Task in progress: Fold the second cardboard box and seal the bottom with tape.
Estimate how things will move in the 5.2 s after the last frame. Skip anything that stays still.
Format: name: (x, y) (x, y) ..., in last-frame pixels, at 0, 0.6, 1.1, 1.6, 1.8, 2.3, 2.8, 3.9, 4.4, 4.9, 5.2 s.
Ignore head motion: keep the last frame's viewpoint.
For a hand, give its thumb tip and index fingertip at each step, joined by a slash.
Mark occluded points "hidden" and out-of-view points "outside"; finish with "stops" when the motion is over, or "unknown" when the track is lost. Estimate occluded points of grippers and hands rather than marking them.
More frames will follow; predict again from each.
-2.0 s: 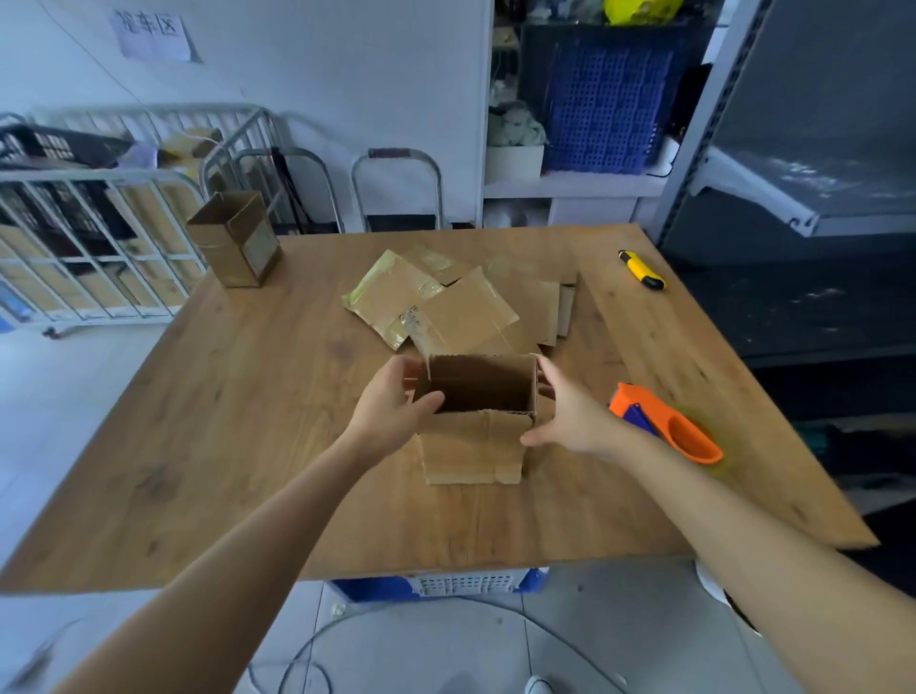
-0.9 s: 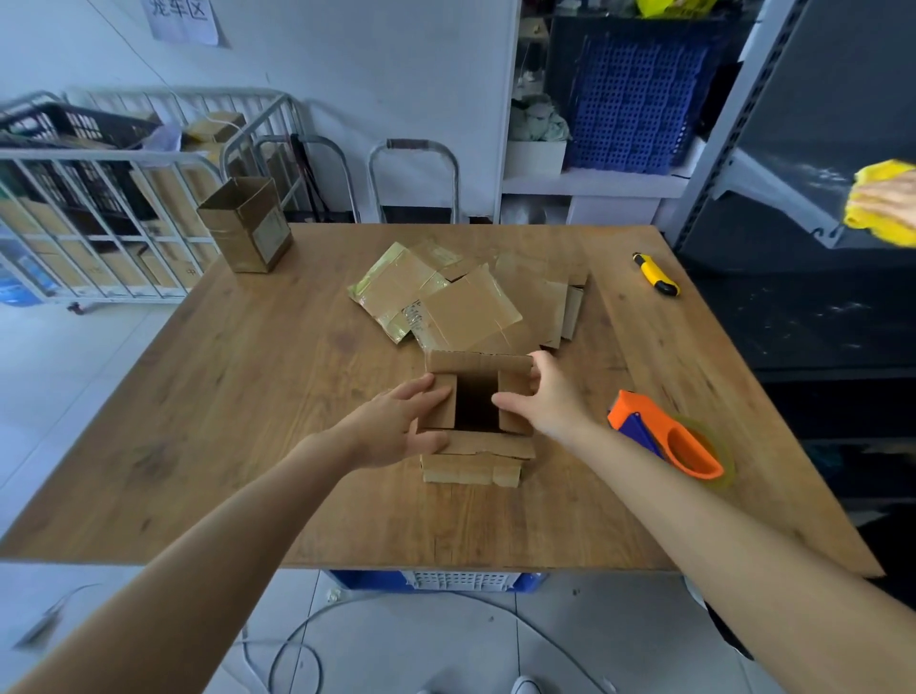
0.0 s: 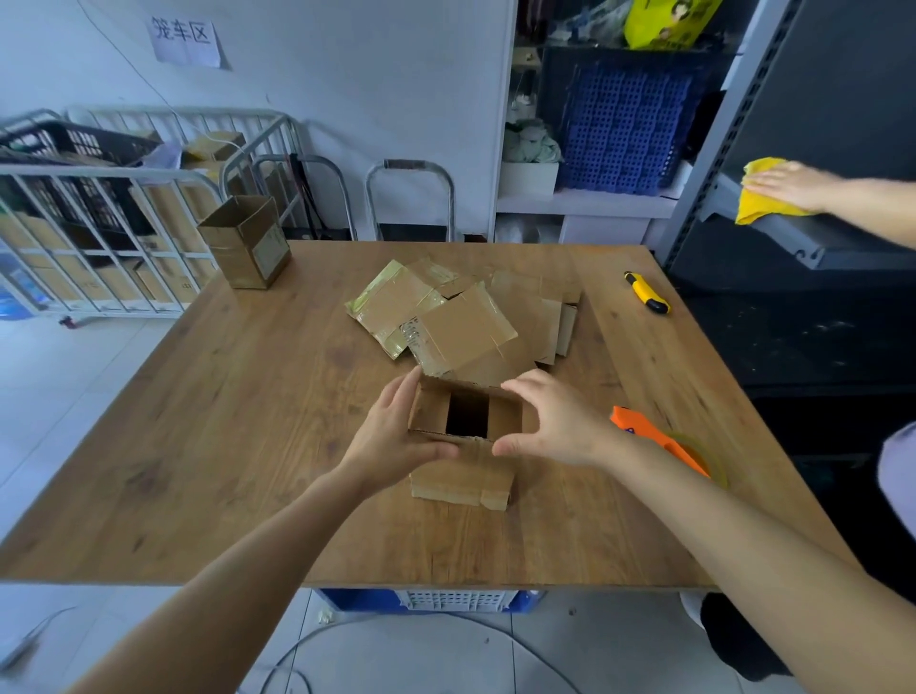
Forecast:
small brown cardboard box: (465, 442) (462, 442) (480, 446) (492, 438) (488, 439) (475, 442) (453, 443) (440, 433) stops
orange and blue tape dispenser: (663, 444) (663, 444) (663, 444) (663, 452) (638, 440) (556, 365) (518, 376) (504, 377) (492, 381) (483, 381) (480, 378)
left hand: (460, 446)/(417, 357) (450, 437)/(457, 401) (462, 445)/(462, 395) (467, 450)/(461, 395) (462, 443)/(460, 397) (446, 432)/(463, 393) (429, 439)/(449, 408) (441, 395)/(437, 390) (430, 400)/(430, 394) (420, 393)/(418, 395) (428, 385)/(417, 396)
right hand: (487, 443)/(501, 384) (505, 425)/(491, 420) (498, 436)/(500, 402) (645, 485)/(666, 437) (635, 463)/(640, 420) (557, 331)/(547, 324) (526, 351)/(511, 340) (505, 354)/(491, 344) (495, 358)/(479, 349) (485, 358)/(469, 355) (487, 352)/(468, 350)

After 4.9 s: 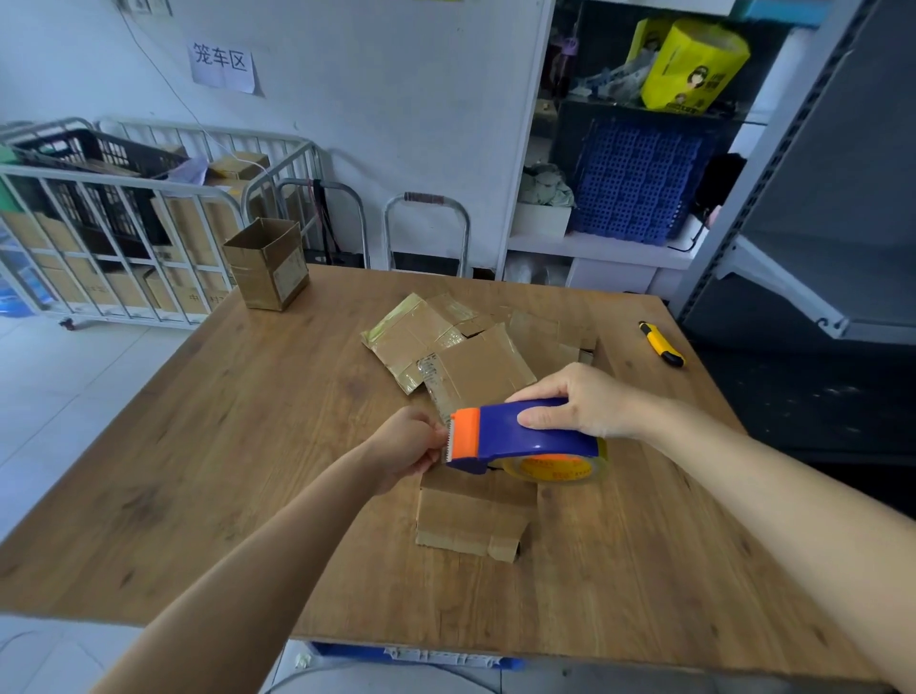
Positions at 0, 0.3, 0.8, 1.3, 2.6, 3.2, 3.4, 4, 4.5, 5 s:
small brown cardboard box: (477, 505) (477, 505) (477, 505) (477, 505) (477, 505) (477, 505) (477, 505) (477, 505) (493, 481) (524, 487)
orange and blue tape dispenser: (525, 441) (522, 438) (529, 436) (540, 433) (593, 465) (586, 470) (584, 472) (582, 472) (588, 479) (595, 485)
left hand: (442, 438)/(441, 442) (451, 431)/(441, 442) (368, 430)/(370, 431) (382, 420)/(375, 430) (428, 417)/(421, 420) (429, 426)/(426, 429) (433, 416)/(425, 423) (426, 411)/(417, 423) (460, 430)/(455, 461) (509, 527)/(509, 418)
right hand: (518, 410)/(499, 404) (519, 403)/(499, 399) (522, 398)/(504, 401) (535, 392)/(517, 391) (582, 416)/(574, 423) (572, 432)/(558, 429) (572, 438)/(557, 435) (577, 449)/(559, 442) (585, 456)/(567, 445) (588, 462)/(572, 450)

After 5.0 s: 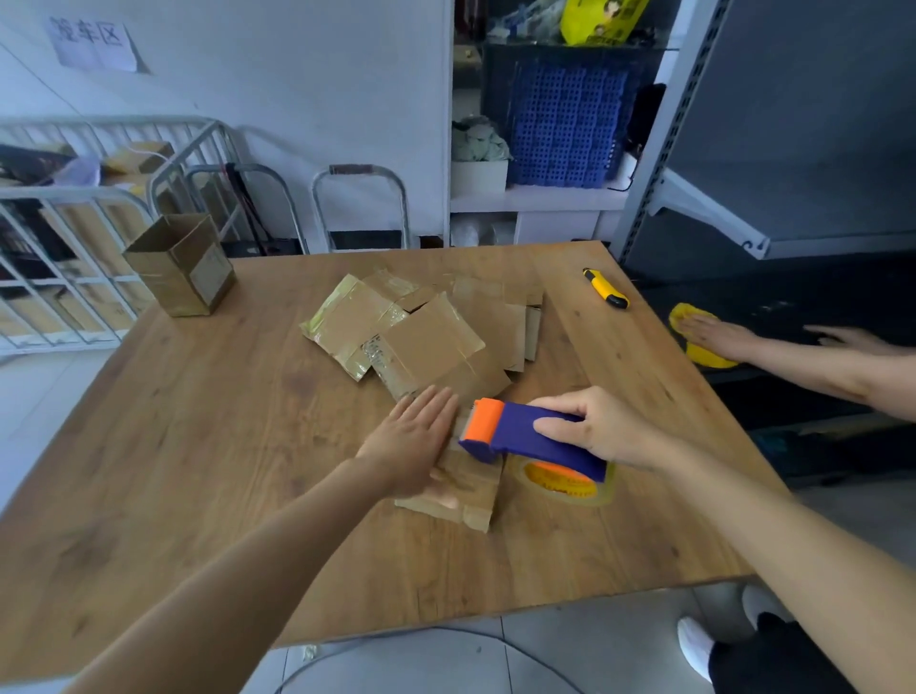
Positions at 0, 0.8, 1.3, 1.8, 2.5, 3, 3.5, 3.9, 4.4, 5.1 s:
small brown cardboard box: (451, 469) (469, 466) (458, 467) (459, 464) (457, 461) (457, 460) (466, 461) (469, 461) (474, 461) (406, 405)
orange and blue tape dispenser: (538, 446) (593, 475) (568, 484) (593, 490) (569, 496) (585, 506) (608, 465) (611, 470) stops
left hand: (470, 498)/(456, 390) (467, 491)/(449, 391) (507, 442)/(446, 395) (511, 450)/(454, 388) (507, 448)/(453, 401) (494, 444)/(450, 403) (499, 444)/(452, 401) (500, 446)/(454, 403) (491, 436)/(456, 397) (362, 380)/(350, 406)
right hand: (536, 421)/(519, 412) (594, 458)/(574, 440) (564, 464)/(552, 444) (604, 482)/(586, 449) (549, 460)/(555, 479) (570, 475)/(605, 495) (610, 465)/(615, 433) (583, 489)/(589, 452) (510, 479)/(486, 461) (442, 399)/(472, 424)

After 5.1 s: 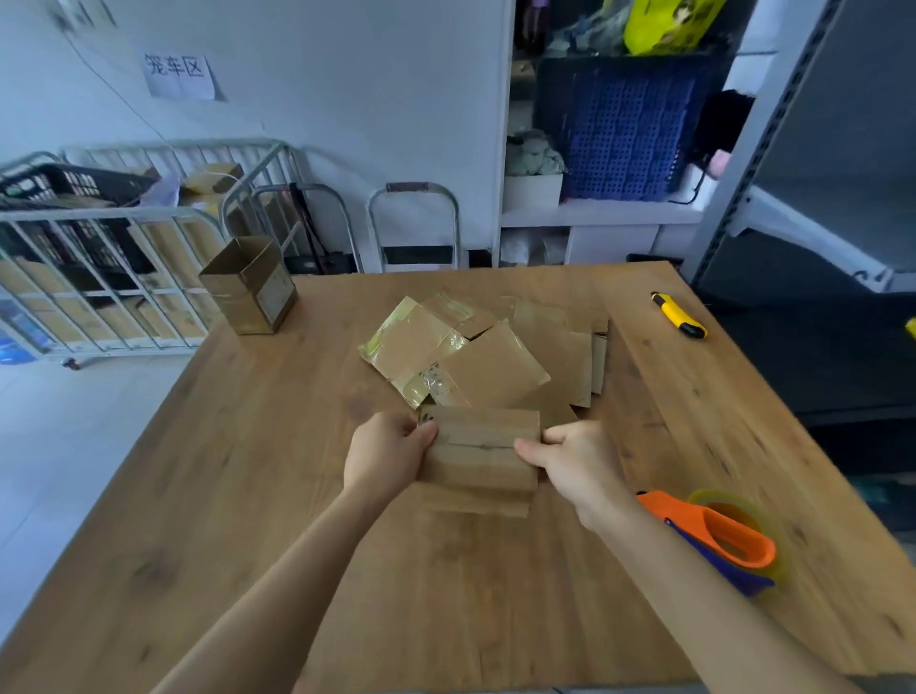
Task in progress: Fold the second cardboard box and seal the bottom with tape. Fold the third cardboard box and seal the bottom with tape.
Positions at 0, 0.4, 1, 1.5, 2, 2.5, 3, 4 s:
small brown cardboard box: (479, 458) (368, 380) (369, 462) (369, 459) (337, 383) (298, 316) (285, 286) (293, 291)
small brown cardboard box: (498, 372) (498, 372) (498, 372) (498, 372) (498, 372) (498, 372) (498, 380) (498, 396)
left hand: (427, 419)/(414, 445) (320, 402)/(309, 404) (301, 518)/(319, 501) (312, 452)/(313, 462) (282, 384)/(292, 398) (229, 334)/(227, 340) (241, 343)/(240, 344) (447, 391)/(439, 377)
right hand: (512, 445)/(542, 472) (397, 408)/(393, 372) (416, 459)/(413, 447) (411, 444)/(407, 448) (372, 406)/(369, 409) (322, 321)/(322, 325) (302, 278)/(314, 282) (522, 376)/(540, 358)

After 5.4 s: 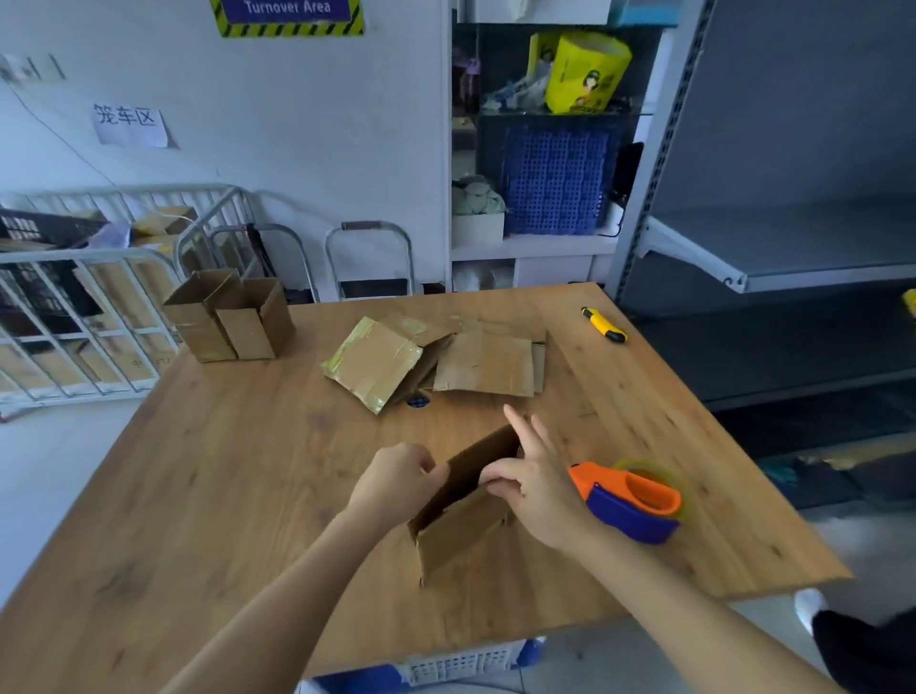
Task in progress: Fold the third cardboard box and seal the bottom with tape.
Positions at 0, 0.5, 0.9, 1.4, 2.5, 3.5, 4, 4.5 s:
small brown cardboard box: (467, 501) (471, 499) (478, 499) (480, 493) (472, 504) (478, 504) (476, 536) (483, 541)
left hand: (446, 457)/(433, 472) (394, 443)/(399, 466) (424, 448)/(415, 463) (441, 479)/(445, 442) (463, 476)/(417, 442) (473, 505)/(468, 507) (470, 572)/(452, 557) (452, 533)/(471, 512)
right hand: (493, 480)/(478, 483) (504, 506)/(514, 479) (509, 495)/(512, 424) (505, 462)/(511, 416) (499, 443)/(497, 459) (507, 514)/(500, 484) (497, 534)/(500, 511) (625, 529)/(630, 466)

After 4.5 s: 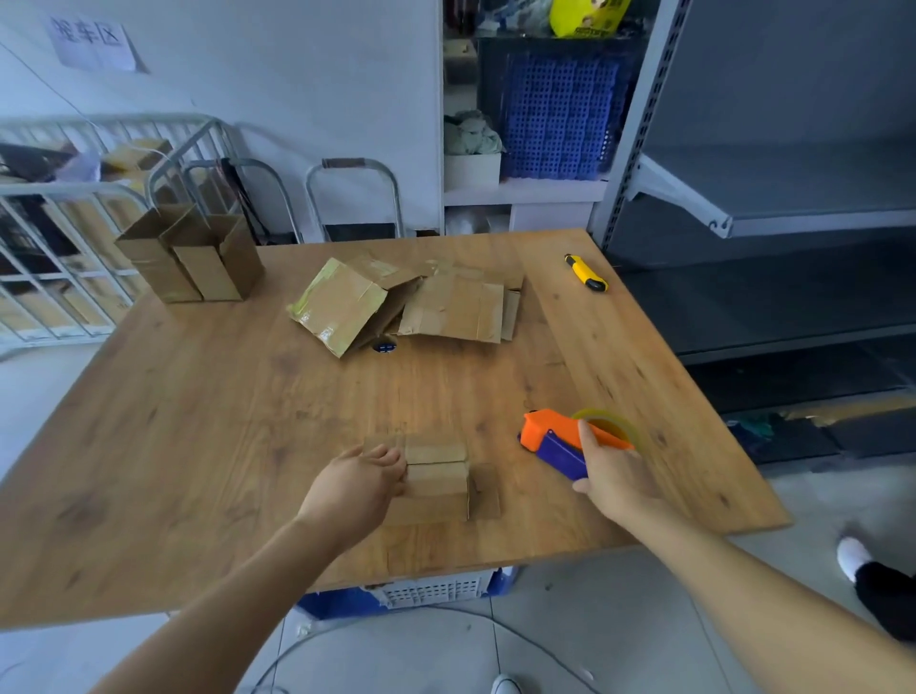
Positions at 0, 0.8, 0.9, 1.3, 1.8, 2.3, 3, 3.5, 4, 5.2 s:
orange and blue tape dispenser: (577, 445) (455, 421) (451, 418) (432, 426) (464, 442) (466, 433) (468, 430) (444, 403) (419, 423) (402, 425)
left hand: (392, 472)/(416, 454) (382, 477)/(404, 471) (381, 479)/(404, 473) (394, 482)/(394, 484) (398, 468)/(407, 460) (423, 437)/(429, 458) (413, 444)/(415, 454) (383, 448)/(383, 455) (364, 442)/(365, 462) (347, 456)/(363, 457)
right hand: (573, 474)/(585, 414) (502, 425)/(475, 408) (502, 419)/(474, 402) (483, 415)/(453, 411) (507, 439)/(473, 430) (508, 435)/(469, 422) (503, 434)/(473, 420) (478, 392)/(457, 395) (457, 414)/(440, 415) (442, 413)/(422, 402)

